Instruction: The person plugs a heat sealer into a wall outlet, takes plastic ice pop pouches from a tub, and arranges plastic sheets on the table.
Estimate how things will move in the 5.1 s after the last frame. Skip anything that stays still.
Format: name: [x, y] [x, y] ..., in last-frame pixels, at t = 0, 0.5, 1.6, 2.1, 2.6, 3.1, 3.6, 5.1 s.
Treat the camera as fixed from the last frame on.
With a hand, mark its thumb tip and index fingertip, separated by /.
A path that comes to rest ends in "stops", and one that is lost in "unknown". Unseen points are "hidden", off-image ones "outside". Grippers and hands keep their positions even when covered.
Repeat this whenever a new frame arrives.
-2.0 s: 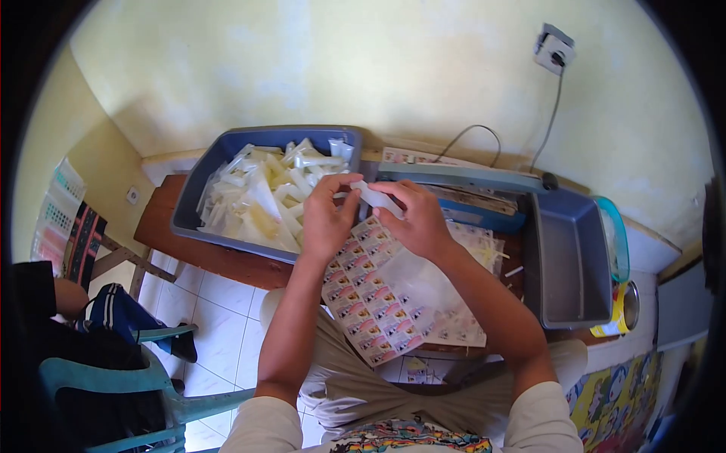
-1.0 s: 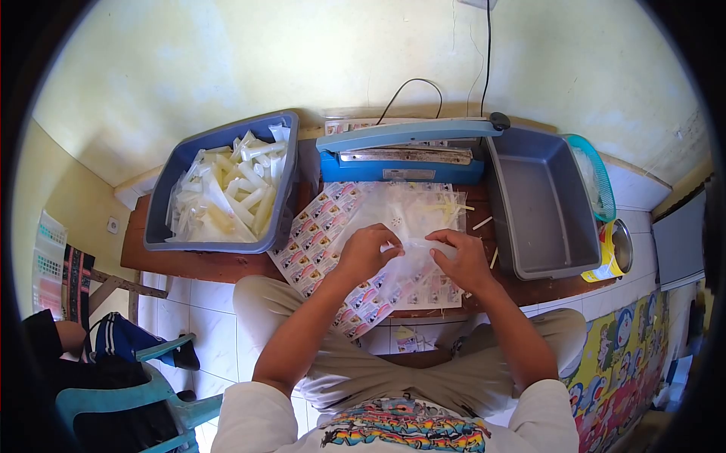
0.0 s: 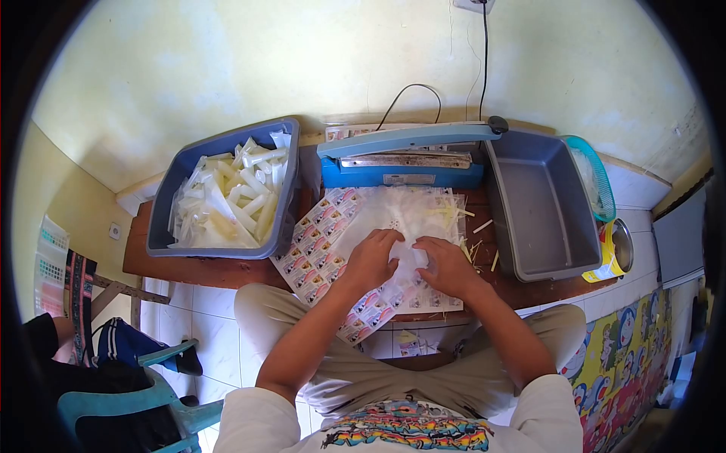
pale ice pop pouch: [412, 251] [408, 233] hidden hidden hidden hidden hidden hidden
pale ice pop pouch: hidden hidden hidden hidden [262, 170] [265, 172] [264, 158] [425, 244]
left hand: [396, 261]/[401, 244] [394, 260]/[401, 233] [397, 239]/[398, 223] [266, 176]/[267, 165] [246, 173]/[250, 164] [254, 184]/[258, 170] [268, 174]/[262, 160] [399, 233]/[393, 233]
right hand: [419, 273]/[416, 249] [419, 267]/[418, 230] [413, 245]/[418, 223] [310, 185]/[309, 155] [270, 168]/[267, 157] [275, 175]/[279, 169] [261, 163]/[260, 147] [432, 254]/[427, 233]

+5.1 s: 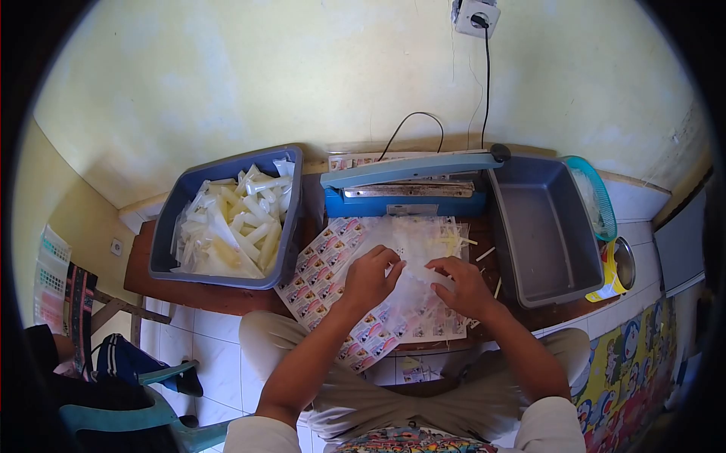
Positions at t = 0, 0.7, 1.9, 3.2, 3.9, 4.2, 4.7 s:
pale ice pop pouch: [429, 275] [427, 272] [415, 268] hidden hidden hidden hidden
pale ice pop pouch: hidden hidden hidden hidden [271, 198] [273, 201] [313, 200]
left hand: [403, 264]/[396, 264] [411, 289]/[404, 283] [403, 285]/[399, 270] [253, 193]/[254, 186] [262, 211]/[268, 195] [264, 213]/[269, 195] [304, 209]/[297, 188]
right hand: [435, 284]/[431, 264] [434, 274]/[445, 257] [427, 283]/[431, 266] [276, 188]/[270, 167] [286, 196]/[287, 194] [279, 196]/[279, 194] [325, 205]/[323, 191]

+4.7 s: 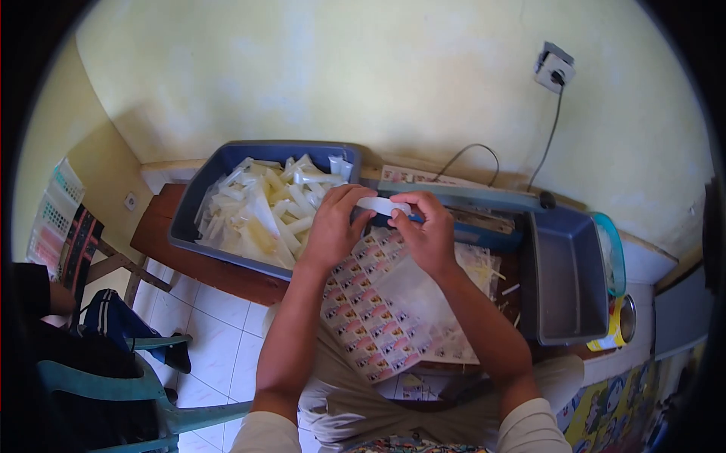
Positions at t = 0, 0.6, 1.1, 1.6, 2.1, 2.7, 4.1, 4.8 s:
clear plastic bag: [422, 289] [422, 289] [440, 285] [441, 279] [438, 282] [440, 284] stops
pale ice pop pouch: [382, 206] [461, 292] [465, 310] [461, 298] [453, 285] [455, 281] hidden hidden
left hand: [369, 213]/[370, 191] [446, 301]/[450, 276] [448, 291]/[446, 288] [453, 299]/[452, 295] [430, 300]/[434, 282] [439, 299]/[435, 283] [430, 297]/[425, 295] [416, 310]/[430, 294]
right hand: [394, 214]/[394, 200] [464, 298]/[466, 283] [467, 318]/[468, 305] [468, 296]/[478, 290] [465, 313]/[473, 289] [456, 309]/[471, 290] [472, 309]/[476, 295] [493, 318]/[484, 298]

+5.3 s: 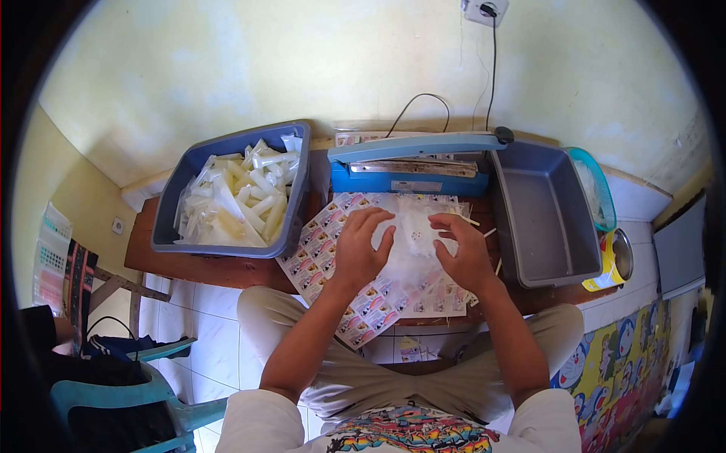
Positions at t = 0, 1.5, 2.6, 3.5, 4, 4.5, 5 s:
pale ice pop pouch: hidden [264, 180] [287, 155] [428, 238] [431, 255] [411, 250] [402, 261]
left hand: [391, 229]/[390, 216] [254, 188]/[258, 174] [289, 165]/[281, 151] [412, 263]/[410, 246] [409, 243]/[406, 240] [403, 254]/[404, 246] [394, 253]/[397, 241]
right hand: [435, 243]/[432, 219] [277, 175]/[275, 173] [292, 147]/[296, 136] [426, 238]/[430, 232] [432, 264]/[433, 247] [415, 259]/[424, 245] [405, 285]/[403, 251]

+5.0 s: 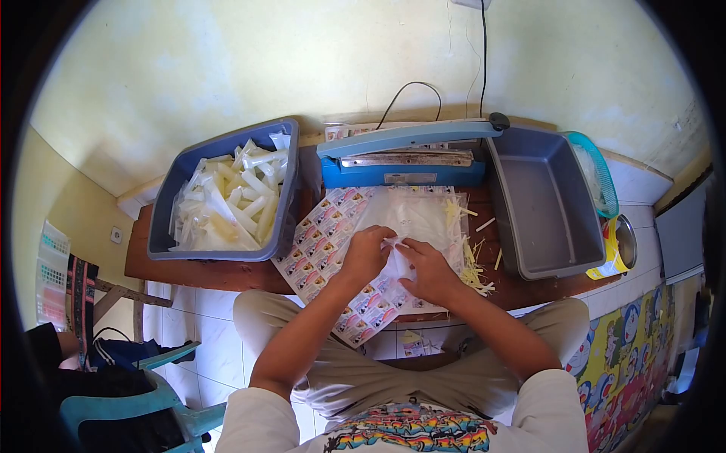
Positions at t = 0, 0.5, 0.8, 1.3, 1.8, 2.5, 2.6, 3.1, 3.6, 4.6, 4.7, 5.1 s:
clear plastic bag: [408, 229] [406, 229] [406, 228] [408, 230] [409, 230] [395, 241] stops
pale ice pop pouch: [398, 256] [402, 248] [403, 240] [404, 231] hidden hidden hidden hidden hidden hidden hidden hidden
pale ice pop pouch: hidden hidden hidden hidden hidden hidden hidden hidden [245, 179] [283, 159] [317, 167] [410, 227]
left hand: [390, 249]/[392, 236] [387, 252]/[392, 242] [386, 252]/[392, 228] [392, 254]/[392, 226] [398, 250]/[396, 221] [354, 205]/[355, 189] [327, 193]/[325, 177] [229, 179]/[228, 168] [232, 192]/[233, 180] [268, 174]/[271, 154] [298, 183]/[302, 161] [387, 260]/[387, 231]
right hand: [402, 281]/[398, 246] [402, 261]/[409, 227] [400, 251]/[408, 228] [413, 247]/[410, 229] [415, 255]/[408, 229] [391, 233]/[386, 207] [368, 222]/[363, 196] [249, 174]/[247, 162] [253, 186]/[252, 170] [283, 168]/[284, 147] [315, 181]/[317, 159] [409, 232]/[417, 214]

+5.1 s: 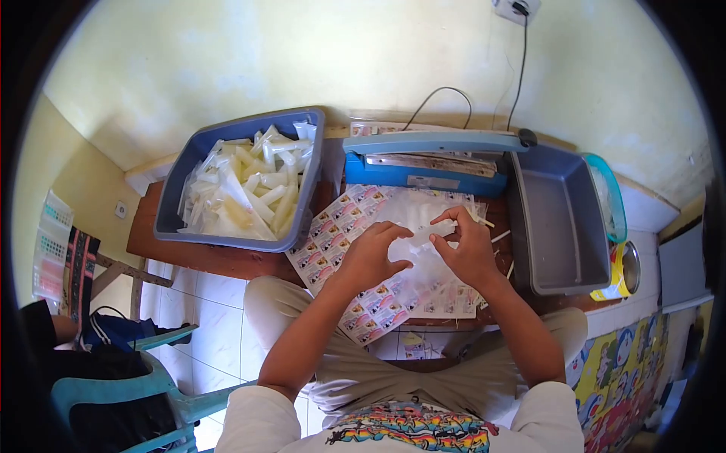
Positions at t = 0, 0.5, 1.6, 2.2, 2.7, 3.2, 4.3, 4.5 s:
clear plastic bag: [422, 240] [425, 237] [425, 235] [423, 233] [418, 233] [423, 237] [389, 236] [389, 236]
pale ice pop pouch: [433, 232] [444, 246] [407, 270] [414, 248] [416, 239] hidden hidden hidden
left hand: [406, 263]/[409, 234] [403, 258]/[410, 245] [397, 261]/[402, 239] [390, 254]/[399, 240] [389, 254]/[401, 232] [400, 255]/[408, 228] [277, 188]/[276, 173] [244, 189]/[247, 172]
right hand: [432, 237]/[441, 220] [447, 250]/[455, 236] [404, 286]/[406, 263] [406, 264]/[423, 230] [416, 258]/[425, 230] [423, 257]/[429, 226] [316, 175]/[310, 155] [272, 176]/[266, 156]

